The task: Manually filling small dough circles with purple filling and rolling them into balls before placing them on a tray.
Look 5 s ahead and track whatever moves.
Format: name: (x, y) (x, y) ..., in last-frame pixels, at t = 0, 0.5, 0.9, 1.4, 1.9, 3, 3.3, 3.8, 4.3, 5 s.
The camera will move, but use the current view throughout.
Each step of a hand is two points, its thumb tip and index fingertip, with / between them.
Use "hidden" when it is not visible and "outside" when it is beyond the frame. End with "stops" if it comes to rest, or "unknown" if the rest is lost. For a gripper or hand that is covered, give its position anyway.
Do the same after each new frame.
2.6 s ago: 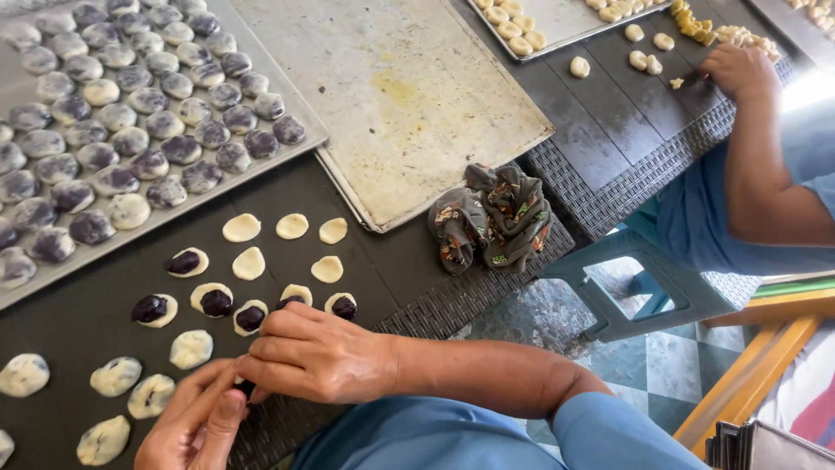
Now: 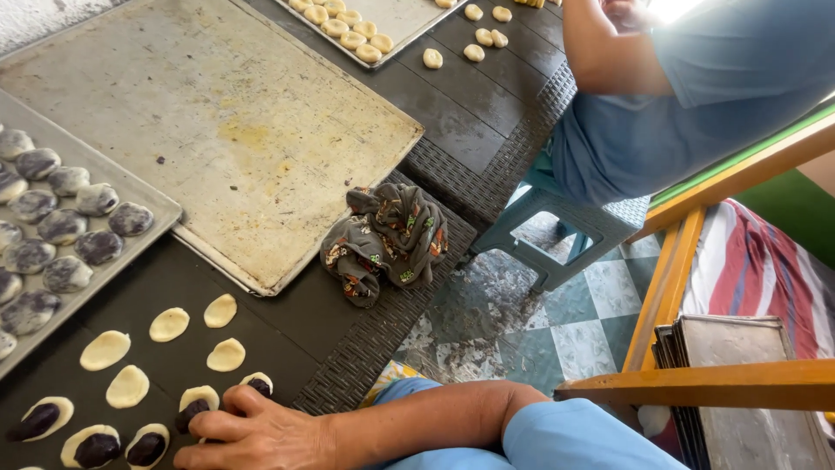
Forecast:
filled dough ball: hidden hidden hidden hidden hidden (205, 447) hidden hidden hidden outside
filled dough ball: hidden hidden hidden hidden hidden hidden (212, 443) (197, 456) outside (218, 453)
right hand: outside/(183, 469) outside/(188, 460) outside outside outside (180, 440)/(188, 435) (215, 458)/(189, 443) outside outside (232, 455)/(206, 445)

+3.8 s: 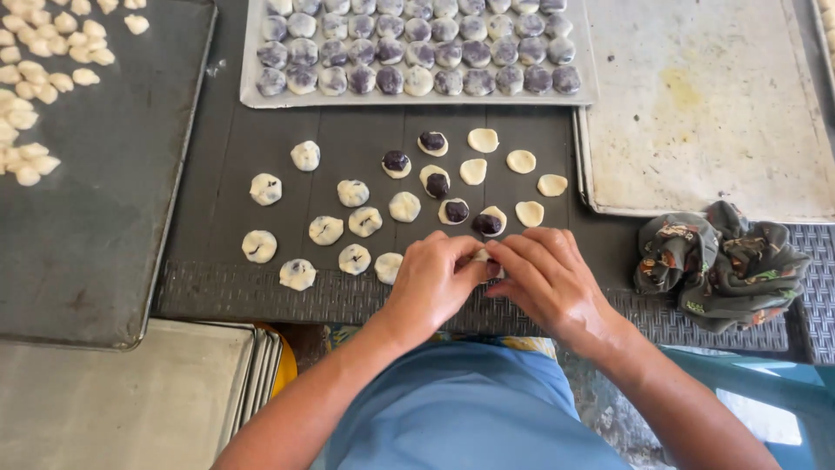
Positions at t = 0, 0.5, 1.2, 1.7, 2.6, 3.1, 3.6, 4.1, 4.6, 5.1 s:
filled dough ball: (404, 206) (404, 206) (404, 206) (404, 206) (404, 206) (404, 206) (398, 216) outside stops
left hand: (492, 264)/(488, 259) (484, 249)/(487, 251) (473, 269)/(474, 240) (475, 269)/(479, 261) (373, 263)/(384, 242) (329, 182)/(331, 174) (348, 185)/(344, 186) outside outside outside
right hand: (484, 282)/(491, 251) (492, 285)/(496, 262) (499, 281)/(502, 258) (479, 265)/(486, 268) (417, 255)/(409, 182) (424, 203)/(425, 197) (393, 216)/(397, 202) outside outside outside

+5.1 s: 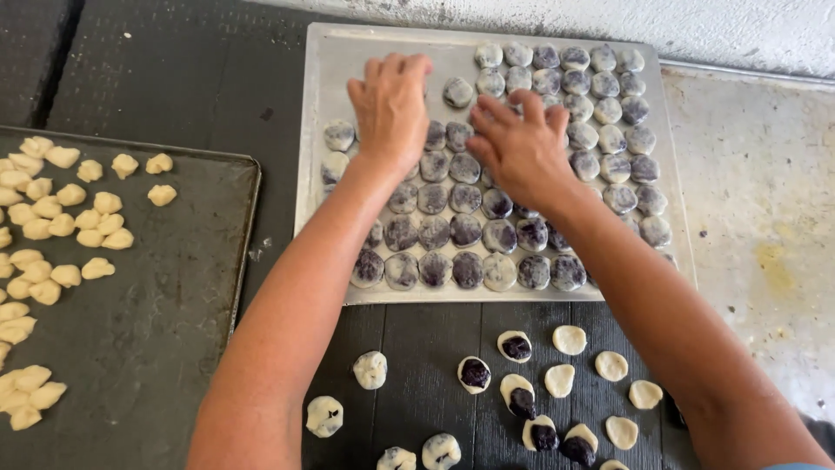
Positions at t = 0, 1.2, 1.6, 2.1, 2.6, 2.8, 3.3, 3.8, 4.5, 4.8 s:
left hand: (411, 86)/(425, 70) (440, 111)/(442, 91) (441, 117)/(446, 93) (408, 137)/(402, 127) (420, 106)/(431, 108) (371, 95)/(396, 70) (362, 131)/(365, 104) (342, 140)/(341, 118) (334, 267)/(326, 291) (327, 439)/(317, 407)
right hand: (466, 139)/(470, 108) (451, 108)/(453, 86) (455, 110)/(457, 87) (385, 151)/(418, 90) (414, 147)/(460, 89) (390, 154)/(428, 89) (346, 184)/(388, 109) (329, 191)/(361, 120) (378, 253)/(370, 234) (351, 394)/(347, 358)

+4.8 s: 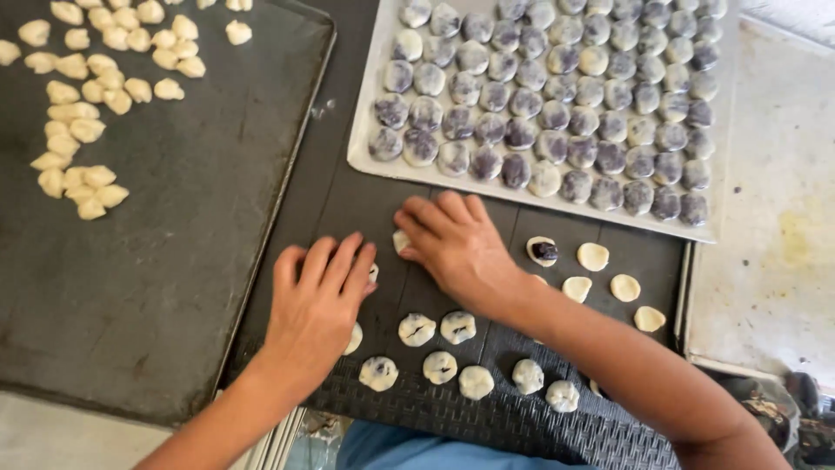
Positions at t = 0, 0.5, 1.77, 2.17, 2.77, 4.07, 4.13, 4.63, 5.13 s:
filled dough ball: (403, 242) outside hidden hidden hidden hidden hidden hidden hidden
filled dough ball: (370, 274) hidden outside hidden hidden hidden hidden hidden hidden
filled dough ball: (458, 326) (458, 326) (458, 326) (458, 326) (456, 341) outside outside hidden hidden
left hand: (375, 278)/(372, 247) outside outside (411, 78)/(408, 91) (422, 332)/(417, 336) outside outside outside (370, 204)/(378, 185)
right hand: (398, 249)/(398, 219) outside (417, 8)/outside (475, 90)/(472, 53) (459, 340)/(467, 334) outside outside outside unknown

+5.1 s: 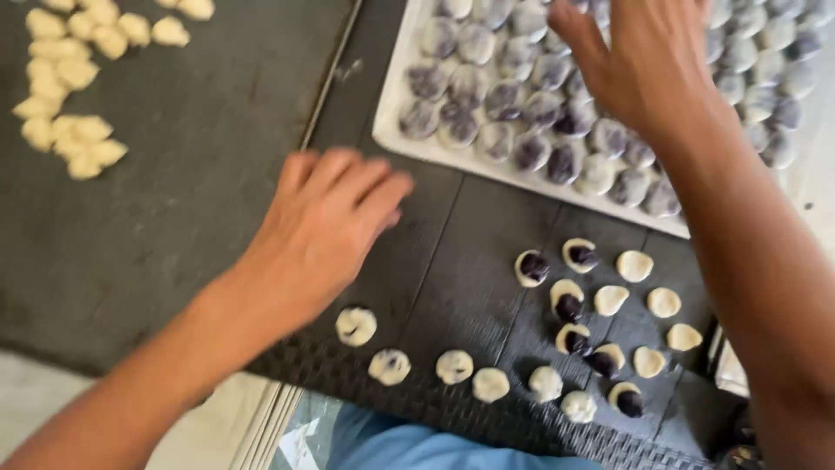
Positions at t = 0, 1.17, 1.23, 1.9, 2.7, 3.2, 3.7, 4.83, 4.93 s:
filled dough ball: (389, 367) hidden hidden hidden (413, 378) (484, 240) hidden hidden hidden
filled dough ball: (454, 367) outside outside hidden hidden hidden hidden hidden hidden
filled dough ball: (491, 384) hidden hidden hidden (480, 375) (549, 241) outside hidden hidden
left hand: (397, 208)/(409, 188) outside outside outside (400, 372)/(403, 342) (479, 242)/(486, 224) outside (561, 61)/(575, 76) (533, 163)/(528, 176)

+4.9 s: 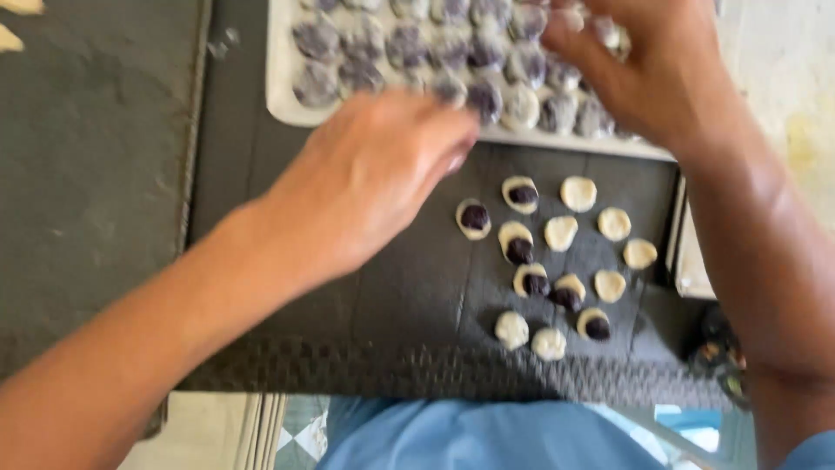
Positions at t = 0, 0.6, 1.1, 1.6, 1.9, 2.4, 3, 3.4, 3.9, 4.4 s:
filled dough ball: (511, 329) (516, 333) (450, 105) hidden hidden hidden hidden hidden hidden hidden
filled dough ball: (548, 343) (539, 352) (513, 145) outside outside outside outside stops
left hand: (444, 137)/(442, 153) (523, 351)/(520, 326) (432, 113)/(435, 99) outside outside outside outside outside outside outside
right hand: (546, 92)/(538, 70) (545, 369)/(543, 337) (516, 153)/(502, 130) outside outside outside outside outside (296, 59)/outside outside

